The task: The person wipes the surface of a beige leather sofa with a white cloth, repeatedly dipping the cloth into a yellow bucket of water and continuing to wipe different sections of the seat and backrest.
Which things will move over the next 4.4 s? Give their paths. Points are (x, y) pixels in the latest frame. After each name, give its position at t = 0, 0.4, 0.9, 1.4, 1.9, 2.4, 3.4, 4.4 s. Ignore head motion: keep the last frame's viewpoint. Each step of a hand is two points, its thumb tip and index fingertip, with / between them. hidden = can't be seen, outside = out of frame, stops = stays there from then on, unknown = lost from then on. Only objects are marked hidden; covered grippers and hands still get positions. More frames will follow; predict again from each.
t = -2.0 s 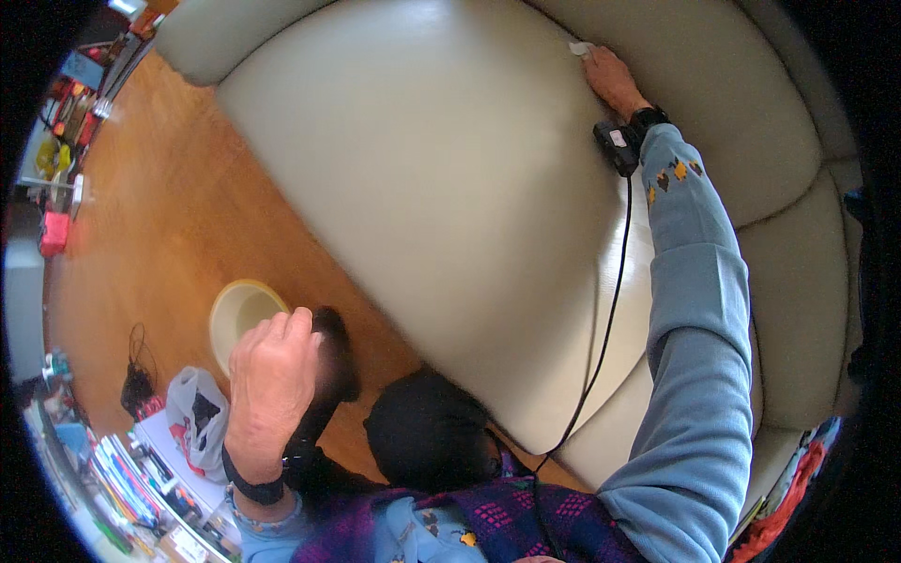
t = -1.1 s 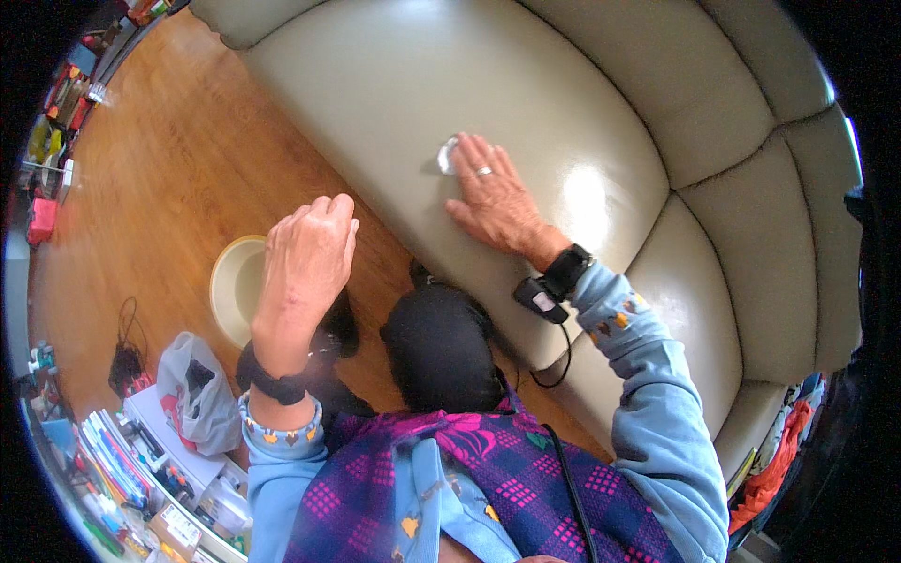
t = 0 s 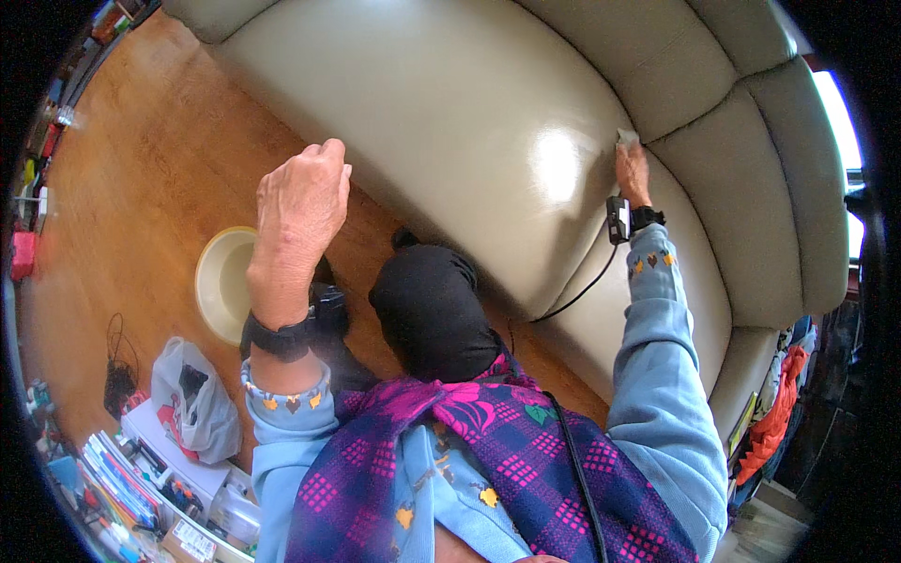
white cloth: (628, 139) (613, 148) (453, 163) (618, 159) (520, 178) (544, 104) (475, 155) (480, 153)
yellow plastic basin: (237, 286) (237, 286) (237, 286) (237, 286) (237, 286) (237, 286) (252, 287) (208, 249)
left hand: (343, 165)/(327, 167) (341, 169)/(327, 164) (328, 172)/(312, 172) (318, 182)/(305, 176) (317, 182)/(303, 184) (302, 184)/(286, 189) (275, 333)/(283, 329) (222, 289)/(224, 287)
right hand: (615, 141)/(621, 132) (599, 151)/(602, 144) (478, 182)/(464, 175) (611, 174)/(611, 167) (506, 213)/(500, 208) (515, 127)/(513, 120) (484, 215)/(471, 188) (491, 221)/(472, 190)

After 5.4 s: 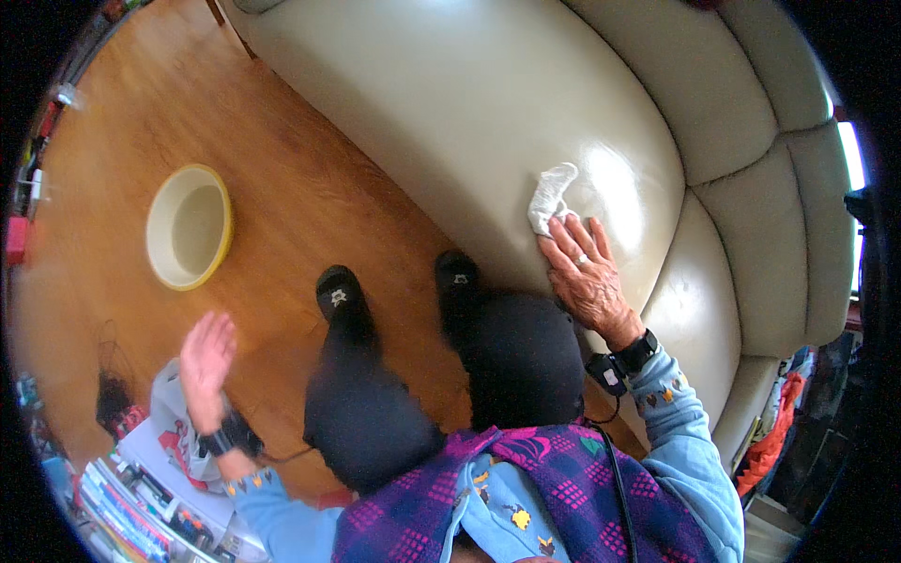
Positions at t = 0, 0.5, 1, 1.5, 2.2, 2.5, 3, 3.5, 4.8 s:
white cloth: (550, 198) (527, 194) (566, 196) (641, 249) (668, 275) (682, 291) (675, 299) (667, 282) (649, 251)
right hand: (557, 271)/(546, 239) (549, 273)/(535, 235) (535, 260)/(557, 223) (612, 271)/(645, 251) (645, 290)/(677, 285) (657, 307)/(683, 300) (648, 318)/(675, 307) (641, 300)/(668, 292) (644, 272)/(648, 265)

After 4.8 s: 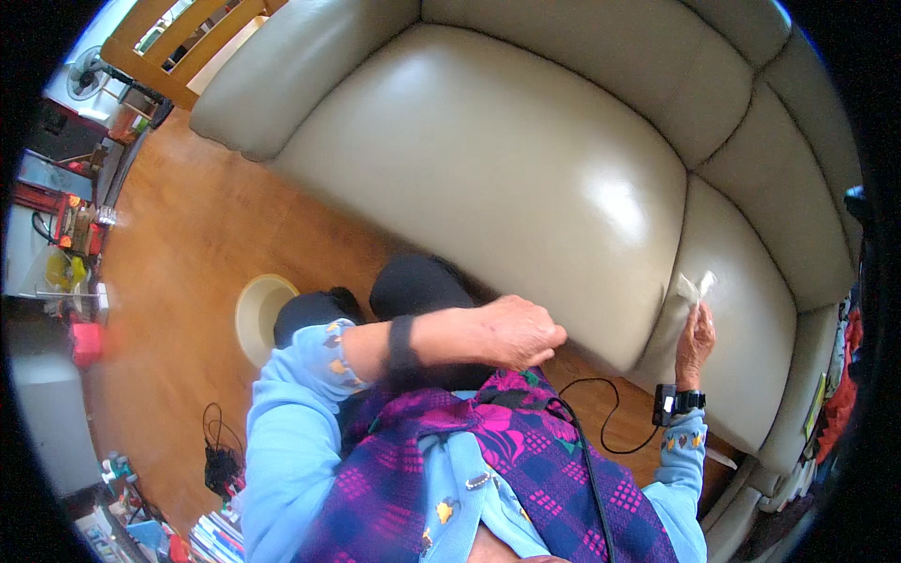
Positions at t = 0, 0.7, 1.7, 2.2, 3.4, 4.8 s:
white cloth: (695, 289) (610, 126) (556, 122) (561, 179) (524, 203) (559, 174)
left hand: (546, 356)/(536, 343) (534, 358)/(528, 352) (570, 318)/(561, 315) (563, 311)/(558, 306) (509, 166)/(519, 170) (524, 144)/(509, 142)
right hand: (695, 307)/(697, 298) (583, 150)/(604, 133) (538, 190)/(564, 149) (570, 195)/(571, 173) (579, 192)/(550, 196) (603, 162)/(589, 167)

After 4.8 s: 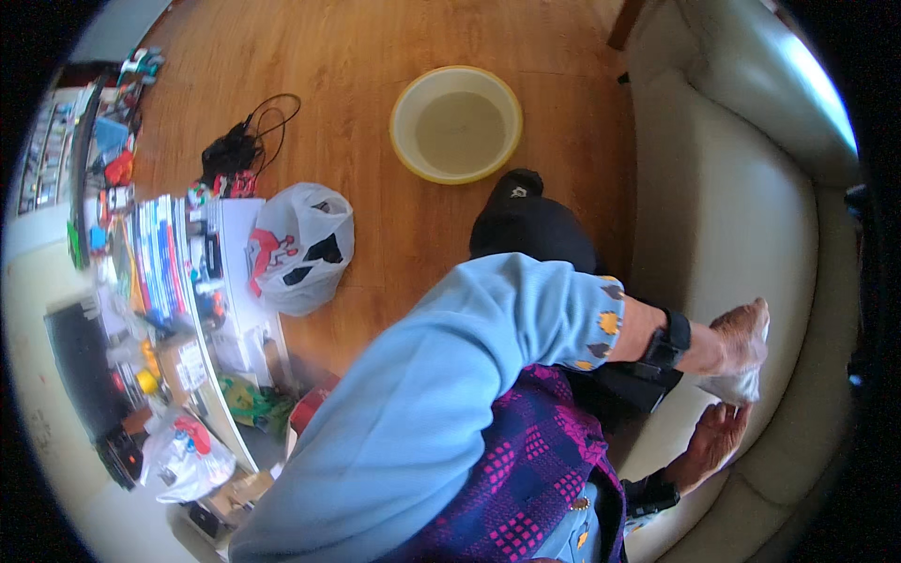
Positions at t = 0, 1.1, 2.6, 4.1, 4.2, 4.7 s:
white cloth: (735, 380) (746, 342) (749, 397) (721, 191) (719, 193) (715, 322)
left hand: (757, 351)/(754, 330) (757, 331)/(758, 332) (721, 334)/(717, 331) (714, 422)/(720, 422) (723, 410)/(729, 409) (750, 343)/(753, 340)
right hand: (746, 409)/(741, 397) (740, 407)/(752, 399) (747, 385)/(754, 395) (680, 205)/(703, 178) (680, 214)/(699, 184) (668, 341)/(692, 306)

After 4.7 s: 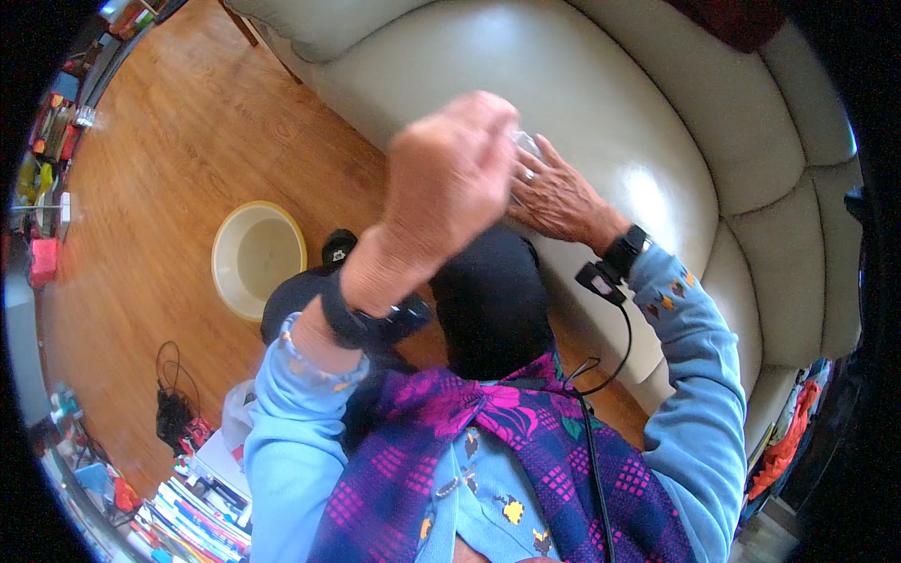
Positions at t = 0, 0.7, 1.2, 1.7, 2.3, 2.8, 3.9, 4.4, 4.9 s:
white cloth: (525, 149) (557, 230) (430, 101) (348, 99) (464, 187) (475, 166) (340, 96) (421, 158) (485, 212)
left hand: (504, 122)/(505, 116) (346, 71)/(354, 73) (290, 67)/(296, 72) (256, 60)/(266, 63) (170, 95)/(186, 94) (323, 76)/(334, 79) (510, 347)/(517, 331) (491, 351)/(497, 338) (470, 360)/(464, 351)
right hand: (508, 212)/(489, 166) (541, 293)/(539, 239) (439, 156)/(425, 107) (360, 116)/(346, 84) (489, 207)/(462, 176) (489, 158)/(473, 130) (364, 116)/(354, 104) (452, 182)/(438, 168) (517, 242)/(509, 237)

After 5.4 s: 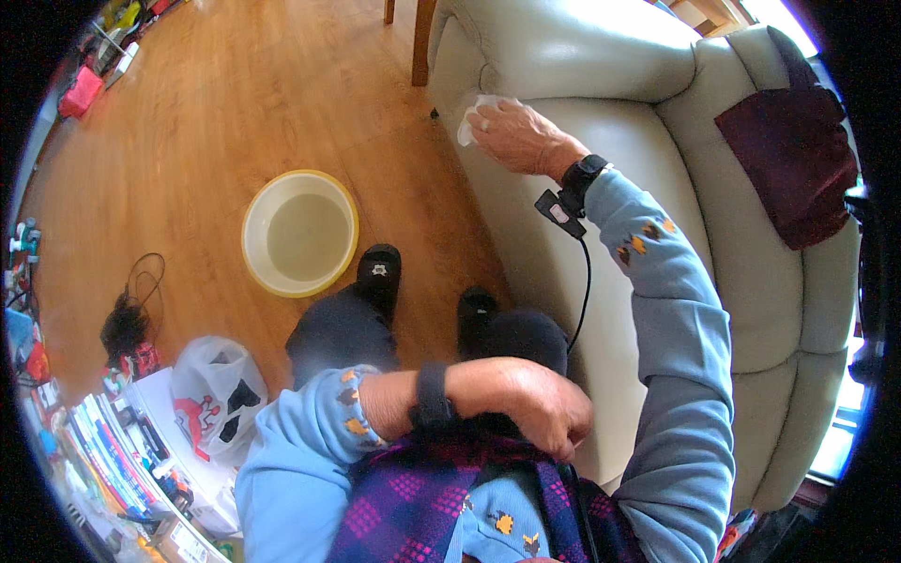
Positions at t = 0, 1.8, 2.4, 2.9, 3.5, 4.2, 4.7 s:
white cloth: (479, 120) (713, 383) (653, 324) (598, 214) (591, 204) (729, 315) (712, 302)
left hand: (561, 461)/(553, 445) (622, 355)/(613, 353) (618, 401)/(619, 392) (628, 418)/(631, 408) (637, 463)/(630, 454) (646, 450)/(638, 443) (649, 476)/(640, 469)
right hand: (488, 135)/(482, 121) (725, 390)/(714, 389) (617, 325)/(651, 317) (549, 232)/(588, 205) (549, 229)/(580, 192) (740, 306)/(729, 307) (695, 295)/(706, 294)

